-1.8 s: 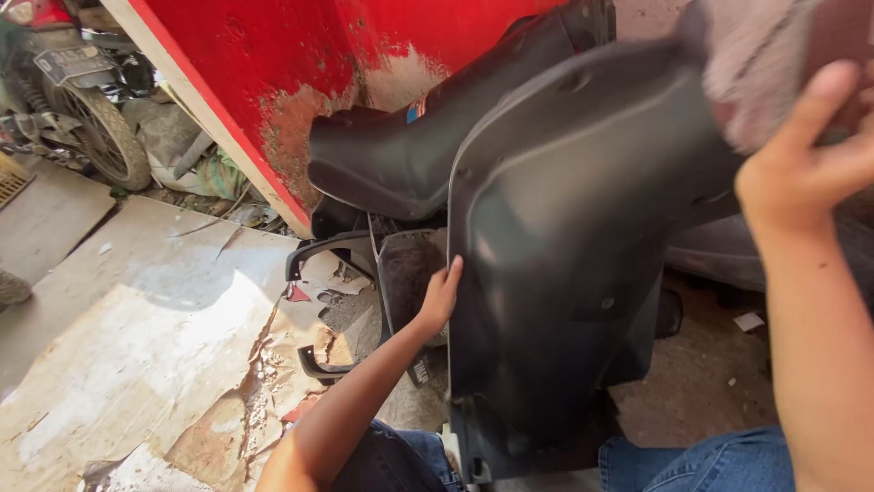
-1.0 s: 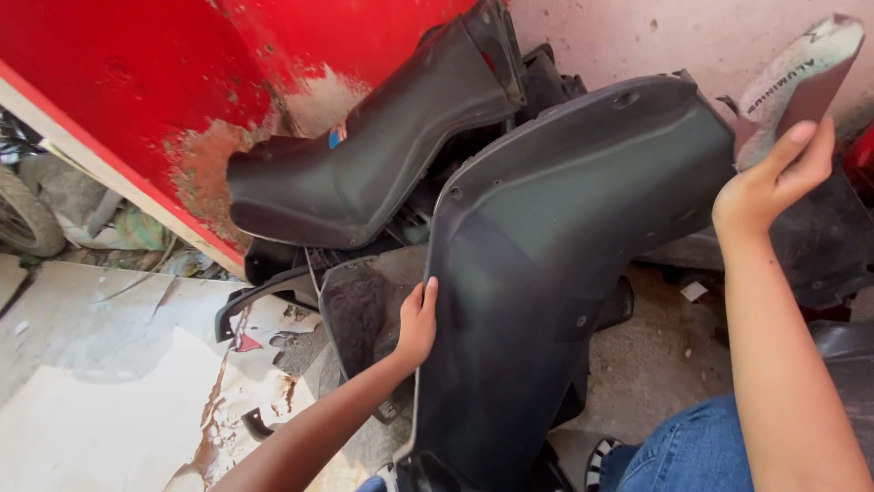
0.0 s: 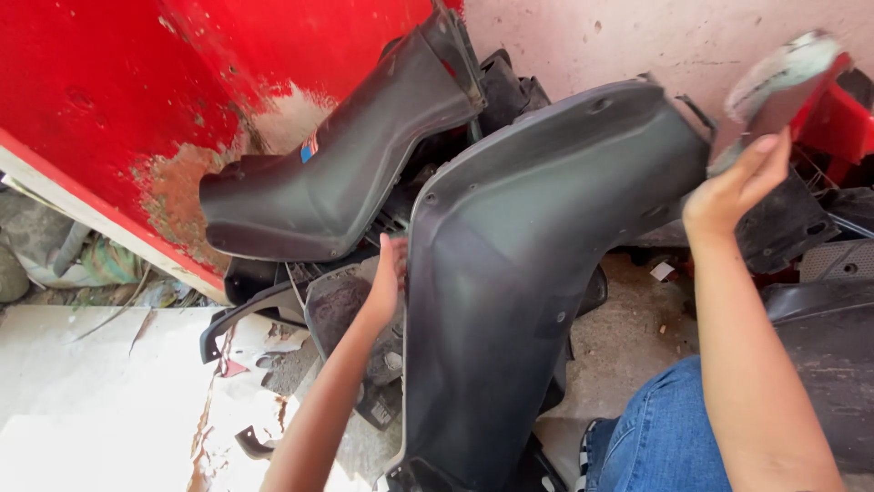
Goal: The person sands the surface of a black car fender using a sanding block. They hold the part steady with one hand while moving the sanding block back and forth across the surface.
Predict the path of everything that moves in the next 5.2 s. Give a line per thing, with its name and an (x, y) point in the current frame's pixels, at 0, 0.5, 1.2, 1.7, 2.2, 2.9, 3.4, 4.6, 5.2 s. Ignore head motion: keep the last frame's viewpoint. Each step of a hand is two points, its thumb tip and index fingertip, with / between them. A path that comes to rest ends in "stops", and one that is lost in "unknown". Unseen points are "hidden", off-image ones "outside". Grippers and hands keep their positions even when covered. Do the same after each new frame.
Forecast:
reddish-brown sandpaper piece: (776, 96) (839, 98) (771, 149) (628, 195) (675, 168) (671, 157) (610, 194) (606, 195) (667, 145)
left hand: (387, 233)/(422, 239) (442, 240)/(429, 242) (444, 234)/(436, 215) (448, 234)/(442, 215) (448, 230)/(438, 211) (443, 228)/(434, 209) (447, 229)/(438, 210) (443, 233)/(428, 212) (441, 233)/(426, 211)
right hand: (770, 146)/(790, 127) (817, 151)/(809, 133) (803, 159)/(837, 180) (617, 212)/(616, 185) (628, 192)/(672, 144) (647, 179)/(675, 132) (565, 213)/(584, 170) (573, 217)/(598, 174) (639, 157)/(699, 102)

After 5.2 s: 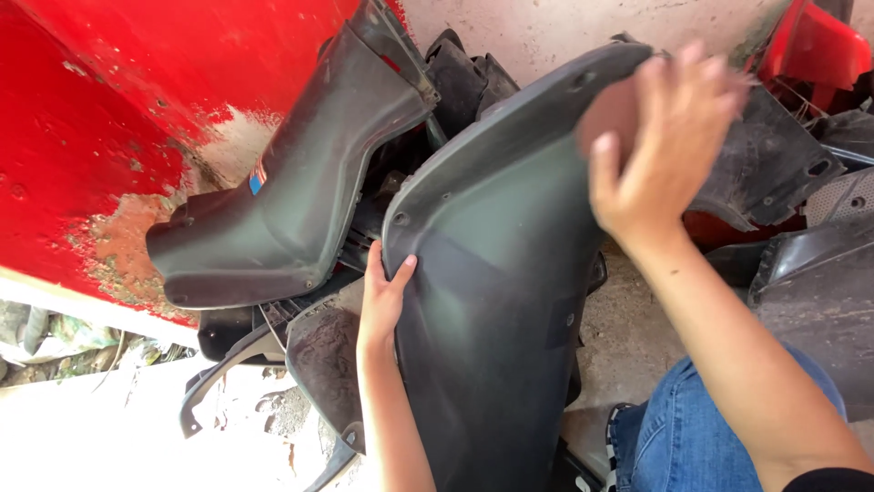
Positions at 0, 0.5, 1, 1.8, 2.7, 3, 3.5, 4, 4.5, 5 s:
reddish-brown sandpaper piece: (635, 118) (666, 112) (703, 95) (567, 177) (502, 258) (516, 233) (521, 233) (550, 217) (536, 247) (561, 201)
right hand: (605, 136)/(662, 61) (648, 134)/(704, 69) (684, 107)/(758, 41) (527, 220)/(538, 160) (507, 311)/(482, 259) (506, 282)/(504, 231) (505, 274)/(521, 228) (535, 256)/(509, 207) (513, 283)/(499, 239) (532, 242)/(520, 218)

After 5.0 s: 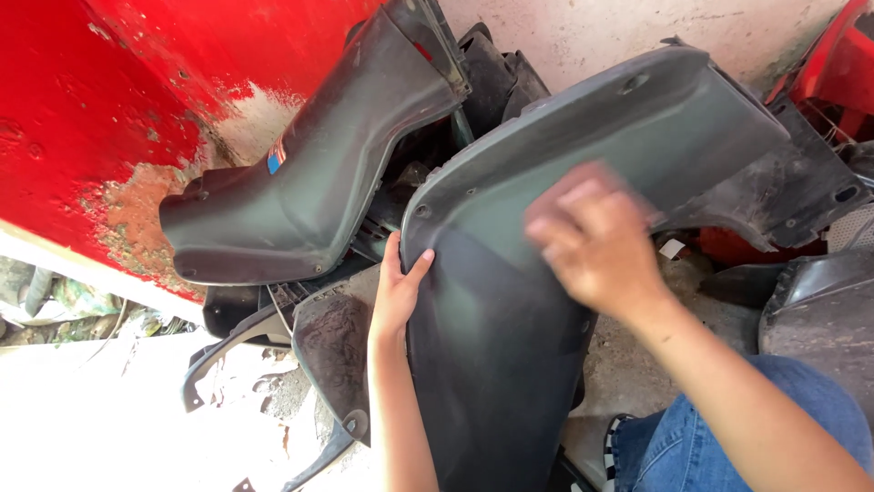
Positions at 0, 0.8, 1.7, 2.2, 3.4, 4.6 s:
large curved black plastic fender panel: (527, 262) (522, 261) (528, 261) (535, 263) (552, 269) (510, 260)
reddish-brown sandpaper piece: (584, 208) (603, 191) (548, 235) (536, 244) (490, 271) (582, 206)
left hand: (429, 252)/(408, 229) (427, 252)/(408, 230) (431, 250)/(415, 227) (440, 249)/(430, 229) (438, 244)/(441, 230) (407, 250)/(401, 233)
right hand: (551, 247)/(541, 222) (566, 224)/(568, 197) (515, 271)/(506, 238) (507, 271)/(505, 234) (466, 293)/(457, 243) (549, 245)/(548, 210)

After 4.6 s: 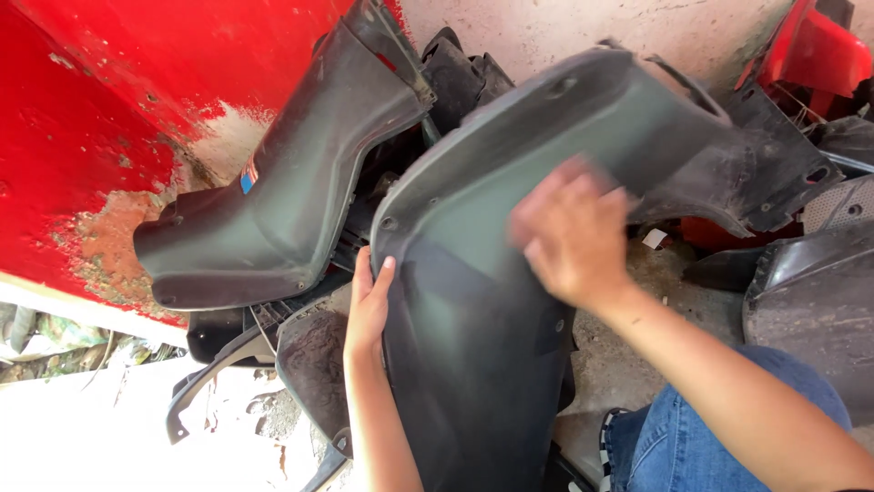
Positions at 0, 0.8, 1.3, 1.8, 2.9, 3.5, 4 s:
reddish-brown sandpaper piece: (560, 205) (641, 162) (568, 218) (558, 234) (711, 115) (732, 120) (666, 123)
right hand: (530, 246)/(526, 210) (614, 191)/(687, 140) (549, 248)/(576, 199) (536, 264)/(572, 219) (685, 148)/(774, 100) (770, 130)/(802, 90) (639, 151)/(688, 87)

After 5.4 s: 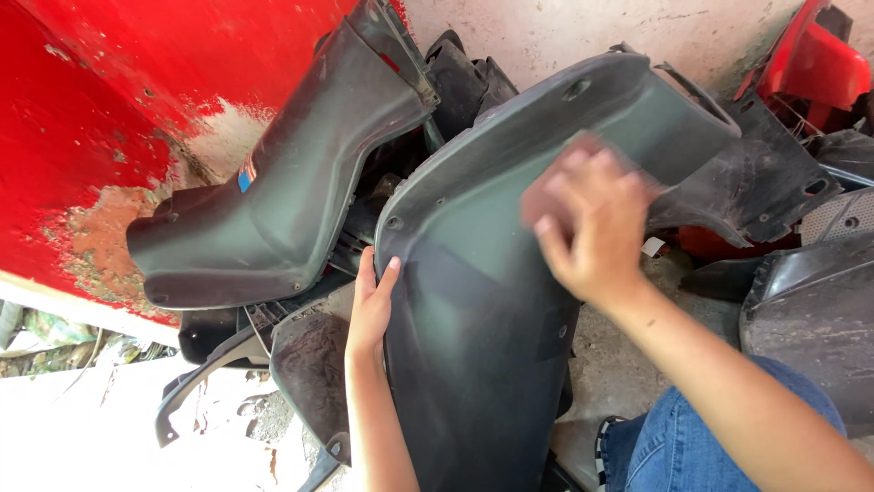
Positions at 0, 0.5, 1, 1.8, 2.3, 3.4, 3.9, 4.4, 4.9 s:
large curved black plastic fender panel: (498, 267) (499, 266) (506, 266) (505, 266) (506, 266) (507, 270) (503, 269) (490, 263) (482, 260)
reddish-brown sandpaper piece: (579, 184) (525, 253) (508, 269) (520, 213) (492, 240) (445, 293) (446, 282) (492, 266) (501, 273)
left hand: (396, 259)/(389, 242) (395, 259)/(386, 242) (397, 261)/(386, 244) (395, 259)/(380, 242) (397, 260)/(381, 243) (396, 262)/(385, 243) (394, 263)/(382, 245) (385, 261)/(371, 244) (382, 262)/(363, 247)
right hand: (548, 211)/(570, 168) (504, 285)/(498, 254) (497, 285)/(487, 262) (492, 236)/(483, 203) (465, 268)/(456, 232) (428, 329)/(413, 292) (432, 307)/(418, 276) (480, 290)/(463, 261) (492, 308)/(475, 283)

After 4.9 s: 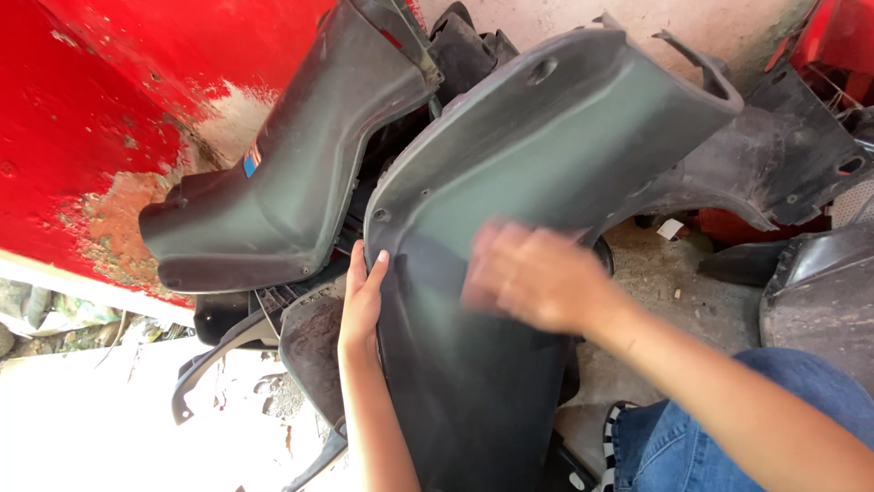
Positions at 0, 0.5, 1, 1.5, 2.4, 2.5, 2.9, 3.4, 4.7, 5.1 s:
large curved black plastic fender panel: (485, 251) (482, 251) (481, 251) (477, 251) (495, 254) (494, 253) (505, 253) (503, 256) (514, 259) (513, 259)
reddish-brown sandpaper piece: (503, 267) (515, 283) (519, 312) (521, 293) (568, 193) (516, 256) (650, 117) (611, 119) (549, 151) (549, 146)
left hand: (382, 254)/(363, 239) (381, 256)/(362, 241) (378, 256)/(361, 242) (378, 255)/(366, 237) (390, 251)/(372, 236) (389, 252)/(371, 236) (395, 249)/(387, 229) (394, 252)/(380, 234) (404, 252)/(389, 232) (404, 253)/(385, 236)
right hand: (493, 302)/(475, 277) (509, 309)/(496, 301) (520, 340)/(494, 320) (519, 325)/(502, 295) (536, 232)/(544, 194) (487, 296)/(483, 244) (609, 151)/(645, 80) (577, 146)/(615, 87) (495, 200)/(519, 132) (496, 199)/(520, 128)

